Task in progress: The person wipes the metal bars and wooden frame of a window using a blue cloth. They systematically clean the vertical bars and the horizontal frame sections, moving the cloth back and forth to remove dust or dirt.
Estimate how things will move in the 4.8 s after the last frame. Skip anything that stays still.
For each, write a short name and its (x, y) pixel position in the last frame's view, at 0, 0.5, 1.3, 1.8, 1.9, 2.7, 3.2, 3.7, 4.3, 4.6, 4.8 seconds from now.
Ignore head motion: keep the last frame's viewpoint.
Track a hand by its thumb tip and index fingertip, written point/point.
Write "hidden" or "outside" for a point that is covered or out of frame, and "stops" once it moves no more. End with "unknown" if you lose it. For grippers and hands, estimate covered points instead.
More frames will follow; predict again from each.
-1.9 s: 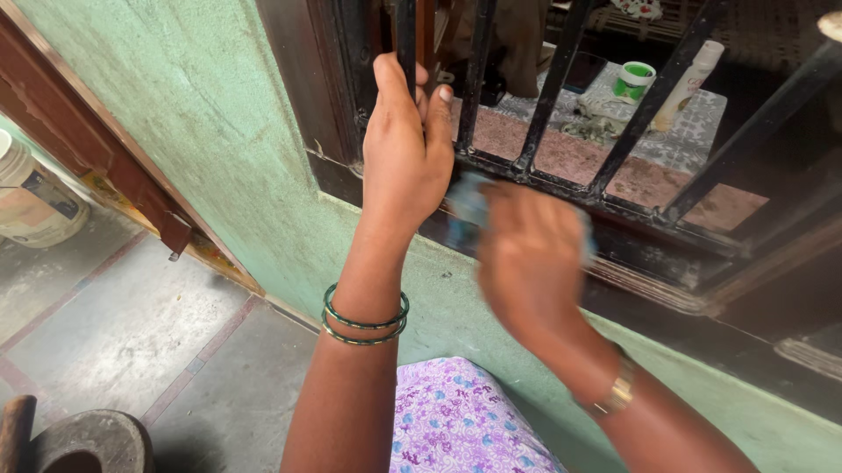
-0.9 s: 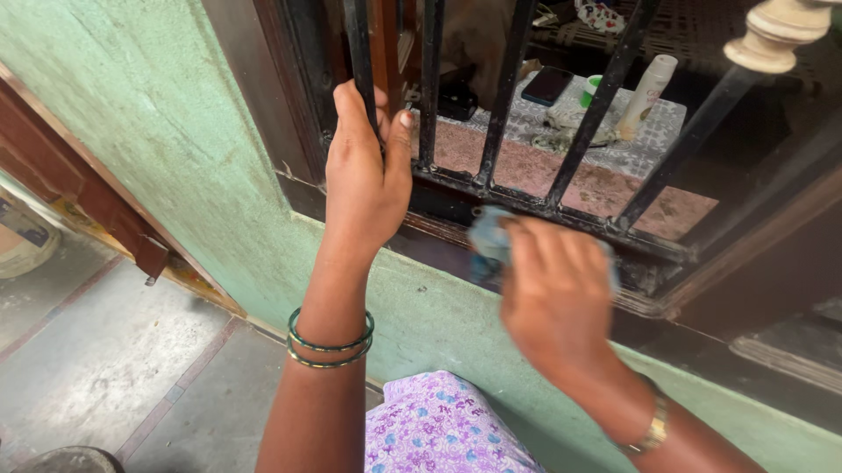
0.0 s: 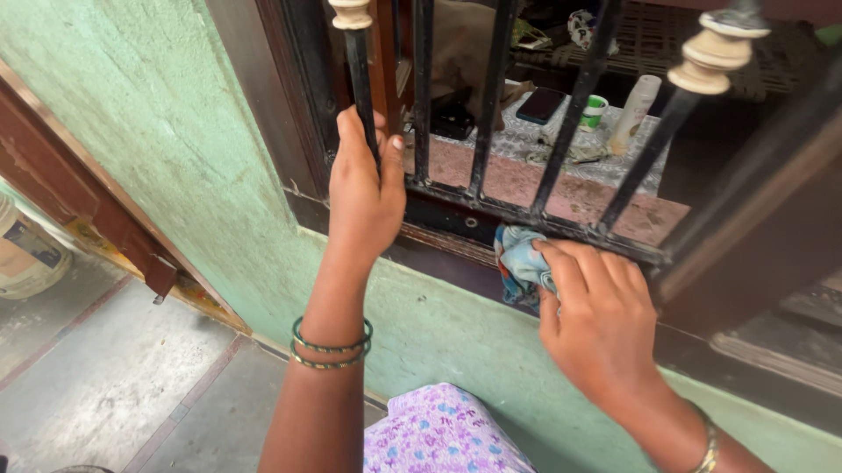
blue cloth: (533, 265) (439, 225) (478, 247) (458, 237) (484, 245) outside (443, 225) outside (393, 180) (374, 10) outside
left hand: (395, 137)/(379, 120) (397, 129)/(378, 124) (395, 137)/(375, 118) (390, 131)/(373, 110) (391, 131)/(373, 111) (386, 136)/(366, 108) (387, 140)/(368, 113) (381, 138)/(361, 107) (381, 165)/(350, 113) (364, 151)/(344, 120) (361, 150)/(343, 117)
right hand: (546, 287)/(542, 246) (374, 228)/(371, 208) (481, 254)/(471, 225) (479, 253)/(464, 223) (508, 264)/(493, 233) outside (459, 233)/(449, 198) outside (395, 183)/(402, 158) unknown

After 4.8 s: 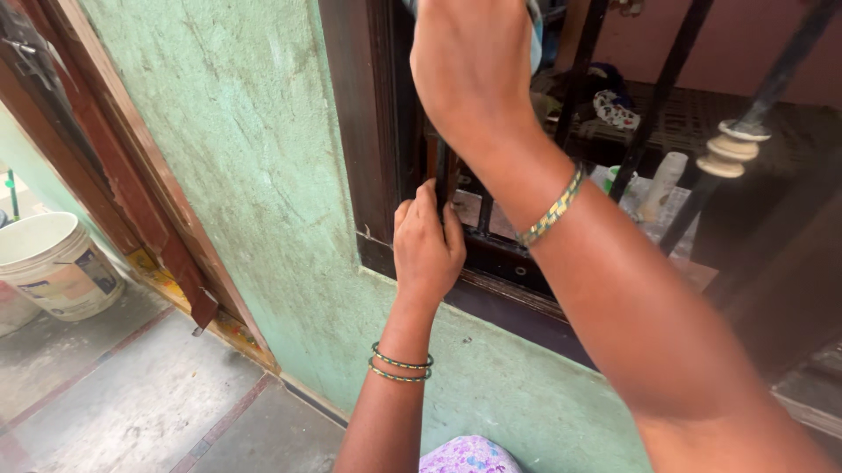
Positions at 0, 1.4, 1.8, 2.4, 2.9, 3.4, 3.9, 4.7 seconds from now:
blue cloth: (487, 13) hidden (497, 160) (562, 44) (513, 229) (641, 58) (584, 256) (560, 319)
left hand: (446, 205)/(434, 180) (450, 199)/(435, 181) (441, 203)/(438, 180) (469, 211)/(442, 181) (469, 210)/(445, 177) (468, 214)/(438, 182) (476, 230)/(438, 185) (507, 312)/(507, 306)

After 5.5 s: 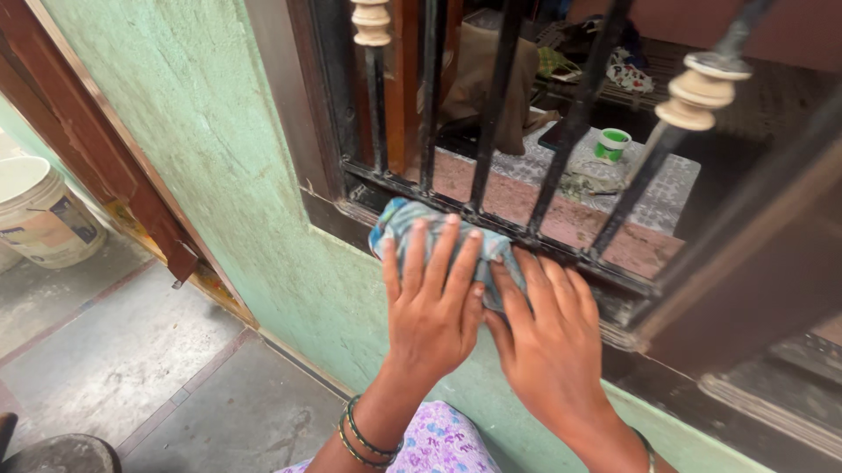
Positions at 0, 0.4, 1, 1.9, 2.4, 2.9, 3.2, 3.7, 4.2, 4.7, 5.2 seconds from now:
blue cloth: (441, 244) (438, 247) (457, 252) (413, 234) (481, 261) (521, 279) (418, 235) (404, 228) outside outside (301, 64)
left hand: (477, 281)/(471, 235) (421, 228)/(417, 204) (448, 240)/(442, 216) (403, 217)/(400, 199) (483, 269)/(480, 233) (512, 280)/(512, 248) (408, 227)/(408, 204) (394, 233)/(392, 210) outside outside (348, 122)/(361, 86)
right hand: (486, 311)/(501, 260) (450, 279)/(457, 237) (472, 272)/(470, 234) (432, 252)/(428, 215) (517, 285)/(513, 260) (536, 289)/(540, 271) (443, 251)/(441, 231) (437, 258)/(424, 223) (320, 114)/(331, 21) (310, 79)/outside (329, 181)/(350, 129)

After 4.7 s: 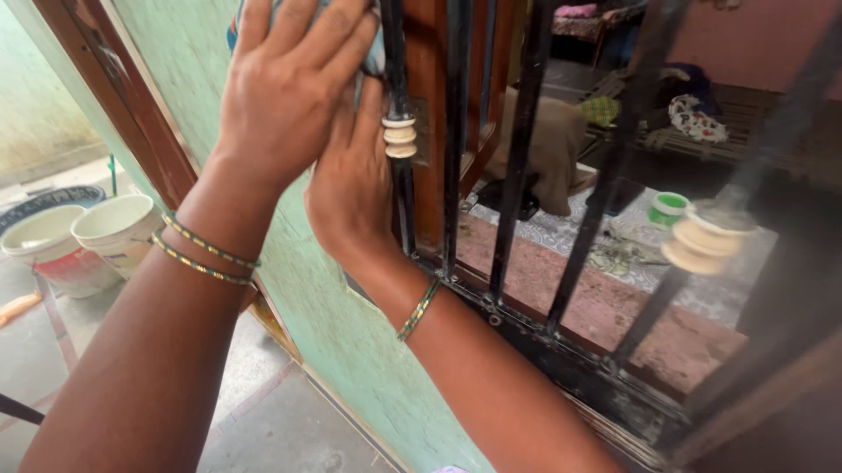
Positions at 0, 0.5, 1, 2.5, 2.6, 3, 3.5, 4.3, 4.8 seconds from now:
blue cloth: (322, 37) (320, 133) outside (439, 41) (440, 52) (429, 168) (505, 63) (581, 150) (582, 167)
left hand: (344, 68)/(360, 22) (359, 186)/(373, 153) (386, 13)/outside unknown
right hand: (329, 145)/(352, 74) (344, 236)/(366, 188) (361, 84)/(377, 17) (415, 153)/(440, 73) (410, 167)/(446, 87) (433, 276)/(450, 225) (650, 253)/(727, 196) (683, 175)/(762, 91) (675, 182)/(755, 104)

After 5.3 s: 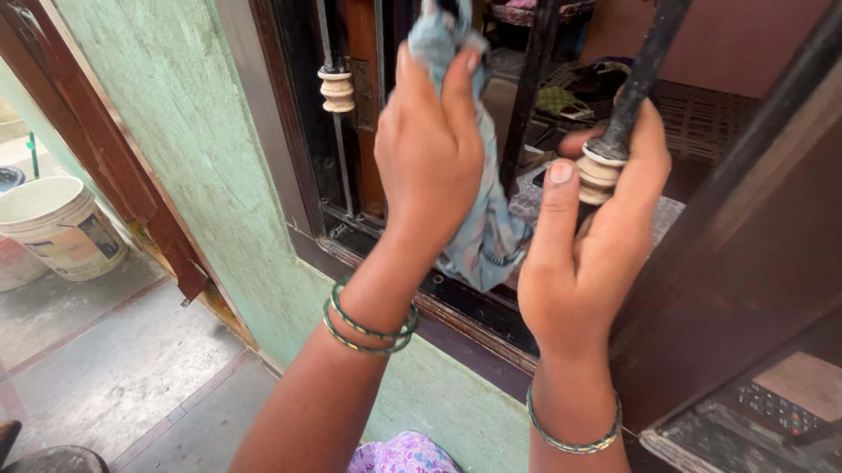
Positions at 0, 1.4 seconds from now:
blue cloth: (474, 171) (548, 166)
left hand: (467, 61)/(451, 55) outside/(547, 1)
right hand: (566, 165)/(623, 115) (582, 173)/(629, 126)

